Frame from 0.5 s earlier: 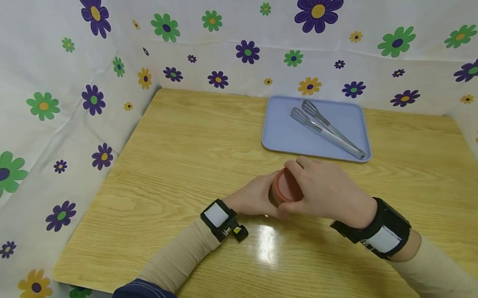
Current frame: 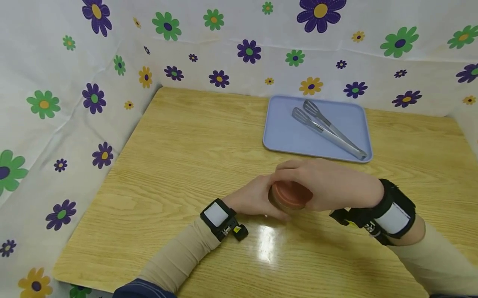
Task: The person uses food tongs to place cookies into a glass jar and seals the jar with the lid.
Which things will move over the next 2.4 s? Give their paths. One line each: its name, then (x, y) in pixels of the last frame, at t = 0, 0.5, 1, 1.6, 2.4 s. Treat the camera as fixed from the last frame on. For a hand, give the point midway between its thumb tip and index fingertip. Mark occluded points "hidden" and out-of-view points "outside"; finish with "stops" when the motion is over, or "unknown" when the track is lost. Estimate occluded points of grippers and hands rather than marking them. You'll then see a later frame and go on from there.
right hand: (275, 191) (273, 190) (273, 191) (271, 181) (272, 192)

